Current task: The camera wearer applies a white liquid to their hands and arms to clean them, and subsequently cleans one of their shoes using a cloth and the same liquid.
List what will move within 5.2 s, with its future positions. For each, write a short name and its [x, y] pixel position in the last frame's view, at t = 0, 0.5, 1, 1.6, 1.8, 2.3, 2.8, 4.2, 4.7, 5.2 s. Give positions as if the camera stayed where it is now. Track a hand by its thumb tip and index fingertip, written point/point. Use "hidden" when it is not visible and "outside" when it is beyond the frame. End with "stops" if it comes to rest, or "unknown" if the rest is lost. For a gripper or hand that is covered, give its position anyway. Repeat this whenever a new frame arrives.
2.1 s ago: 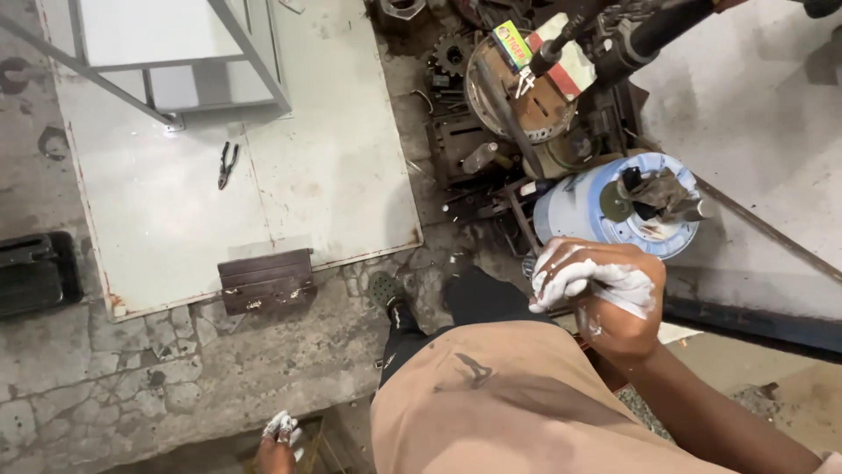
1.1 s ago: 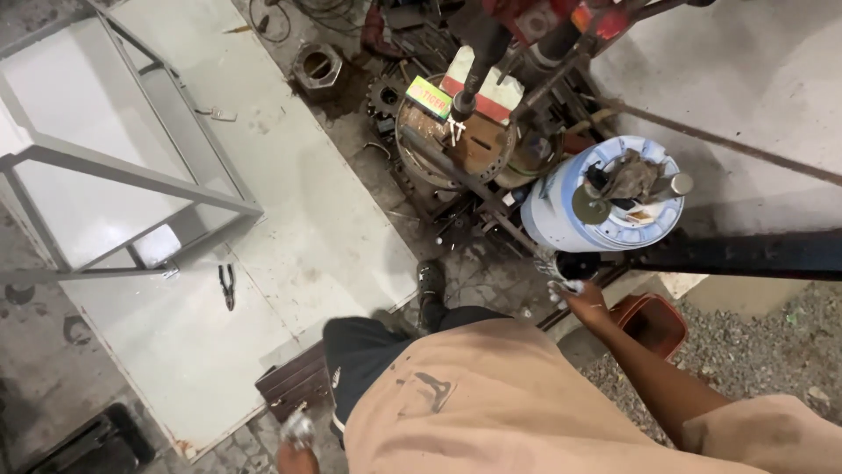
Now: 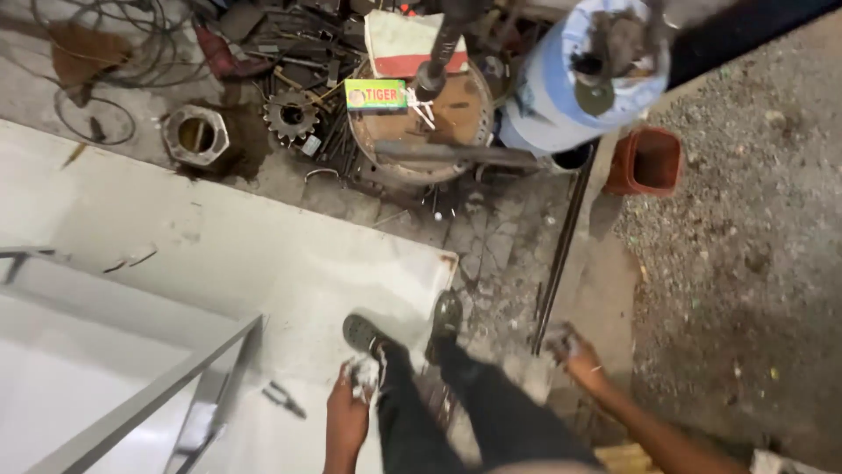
clear plastic bottle with yellow label: [412, 185] [412, 185] [415, 190] [419, 295] [419, 291] [410, 289] [411, 299] [379, 256] [438, 258] [570, 323]
small pinkish bottle cap: hidden hidden hidden [460, 190] [467, 194] [461, 202] [470, 224] [413, 284] stops
left hand: [361, 398]/[356, 369] [419, 322]/[424, 314] [395, 322]/[398, 297] [417, 304]/[401, 263] [420, 314]/[403, 255] [409, 310]/[396, 261] [402, 322]/[403, 267] [383, 273]/[352, 235] [440, 255]/[430, 249] [553, 325]/[574, 302]
right hand: [548, 342]/[555, 330] [420, 176]/[435, 159] [421, 191]/[426, 165] [429, 273]/[430, 258] [434, 286]/[433, 274] [436, 283]/[435, 272] [445, 302]/[440, 292] unknown

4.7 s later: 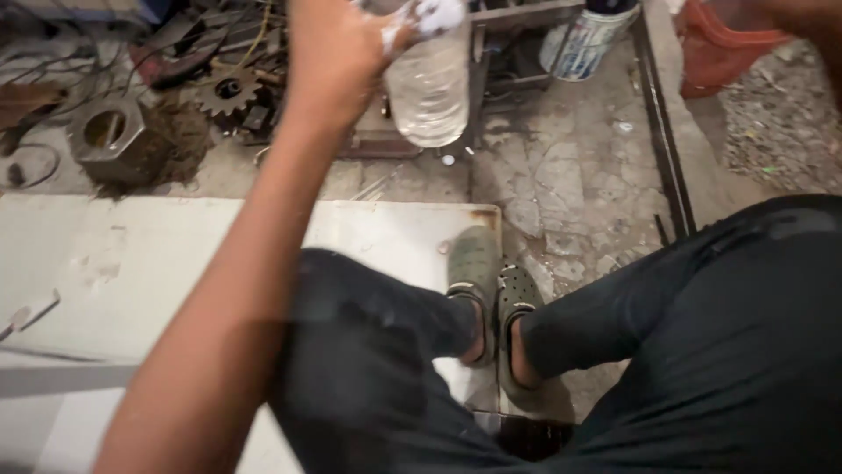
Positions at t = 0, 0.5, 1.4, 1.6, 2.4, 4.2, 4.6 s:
clear plastic bottle with yellow label: [426, 63] outside outside outside outside outside outside
left hand: [416, 21]/[391, 24] [836, 120]/outside [741, 274]/[779, 237] [737, 277]/[777, 243] [749, 281]/[772, 238] [785, 284]/[818, 307] [800, 294]/[814, 307]

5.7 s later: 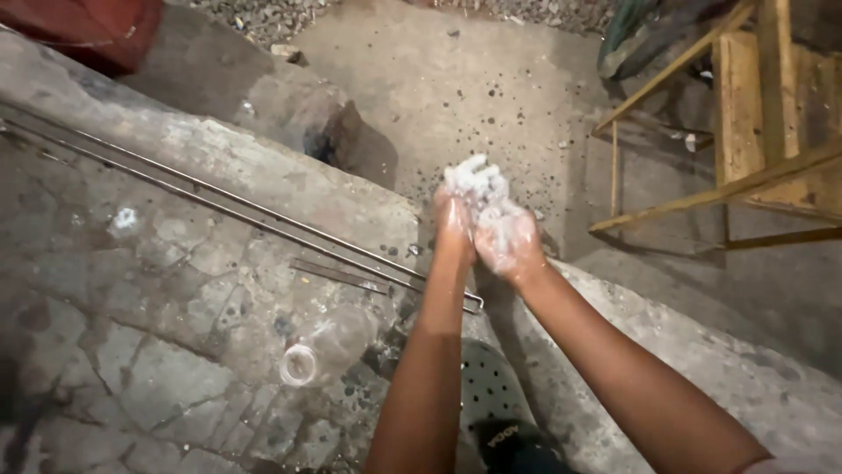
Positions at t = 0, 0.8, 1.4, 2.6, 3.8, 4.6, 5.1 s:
left hand: [474, 177]/[487, 162] [435, 163]/[460, 147] [475, 172]/[476, 135] [453, 170]/[464, 161] [468, 182]/[483, 187] [540, 243]/[536, 242] [560, 269]/[561, 234]
right hand: [490, 203]/[474, 186] [476, 184]/[457, 190] [499, 164]/[470, 161] [471, 195]/[472, 194] [475, 194]/[485, 212] [516, 171]/[519, 168] [547, 196]/[551, 197]

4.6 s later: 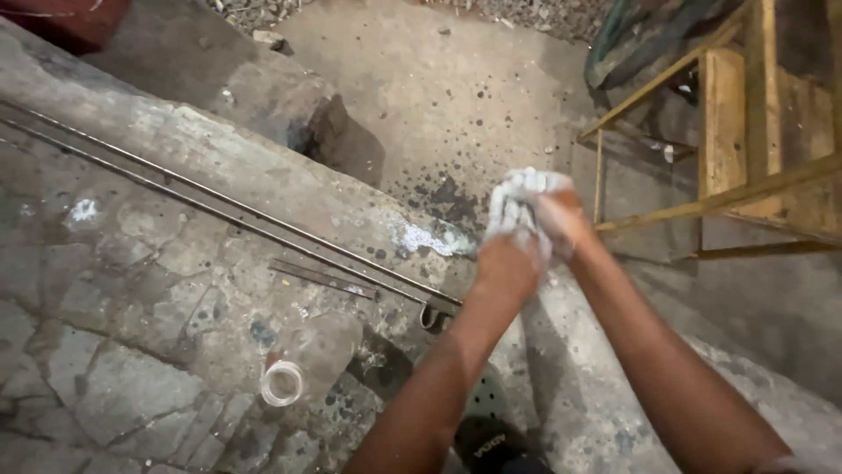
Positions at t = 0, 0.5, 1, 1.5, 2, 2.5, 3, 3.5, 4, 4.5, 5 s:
clear plastic bottle with yellow label: [313, 353] [313, 353] [313, 353] [313, 353] [313, 353] [313, 353] [460, 337] [468, 331] [467, 336] [459, 335] [188, 340]
left hand: [532, 252]/[526, 251] [551, 278]/[551, 243] [546, 280]/[550, 234] unknown
right hand: [507, 182]/[509, 179] [537, 206]/[540, 207] [556, 209]/[544, 202] [575, 167]/[552, 160] [604, 202]/[546, 200] [588, 206]/[533, 215] [516, 216]/[506, 236] [486, 227]/[495, 254] [476, 232]/[487, 256] [489, 224]/[497, 241] [537, 188]/[546, 205]

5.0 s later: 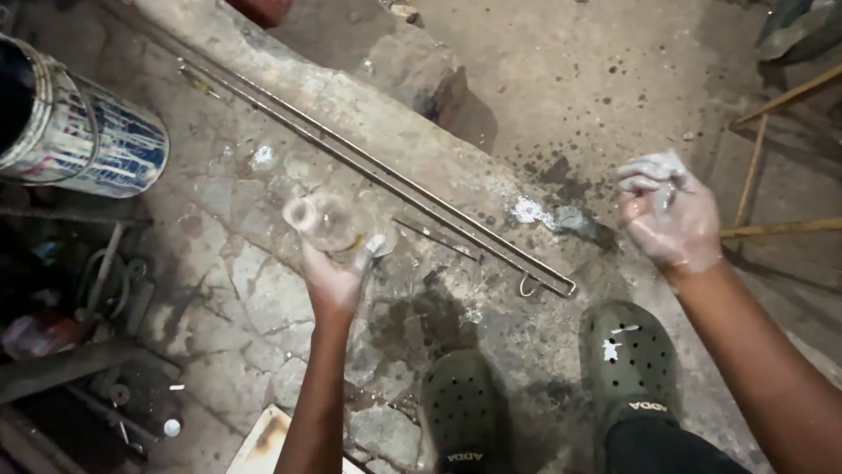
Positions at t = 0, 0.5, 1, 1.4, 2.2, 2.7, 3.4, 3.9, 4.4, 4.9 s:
clear plastic bottle with yellow label: [338, 224] [370, 234] stops
left hand: [383, 243]/[335, 211] [387, 260]/[335, 232] [540, 159]/[582, 157] [668, 94]/[683, 102] [665, 163]/[650, 116] [666, 155]/[667, 126] [708, 180]/[706, 171] [690, 145]/[685, 134] [677, 167]/[677, 146] [668, 157]/[660, 183]
right hand: [671, 154]/[678, 173] [705, 141]/[716, 170] [643, 127]/[619, 155] [724, 105]/[704, 77] [661, 150]/[668, 107] [627, 175]/[637, 145] [690, 132]/[660, 145] [703, 139]/[663, 155] [687, 153]/[665, 165] [669, 168]/[657, 195]

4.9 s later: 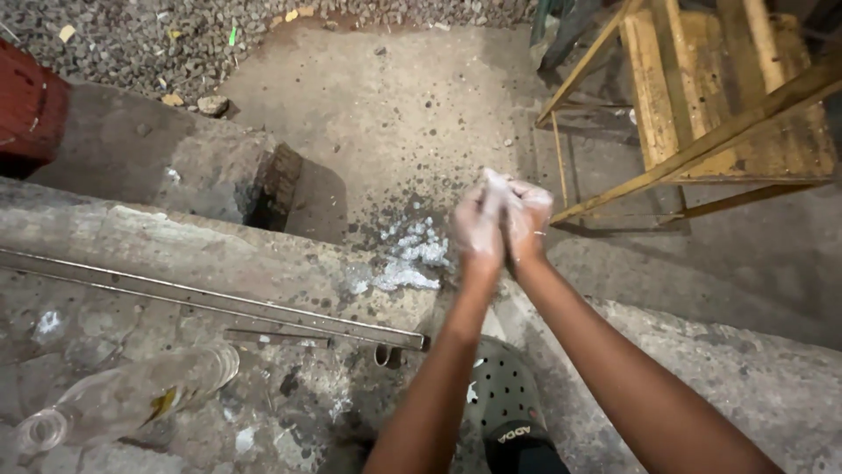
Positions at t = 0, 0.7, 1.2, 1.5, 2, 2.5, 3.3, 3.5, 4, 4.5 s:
clear plastic bottle with yellow label: [138, 395] [138, 395] [138, 395] [138, 395] [138, 395] [138, 395] [269, 398] [322, 415] [318, 420] [57, 460]
left hand: [490, 177]/[497, 198] [414, 169]/[482, 145] [488, 218]/[487, 186] [489, 241]/[496, 197] [502, 268]/[511, 231] [217, 156]/[213, 133] [331, 400]/[308, 345] [384, 429]/[347, 367] [384, 429]/[360, 360] [220, 386]/[157, 375]
right hand: [499, 184]/[499, 208] [472, 217]/[468, 207] [465, 190]/[478, 177] [471, 222]/[477, 199] [471, 227]/[489, 196] [494, 216]/[498, 217] [454, 226]/[420, 245] [434, 243]/[413, 261] [419, 254]/[413, 267] [485, 202]/[487, 194]

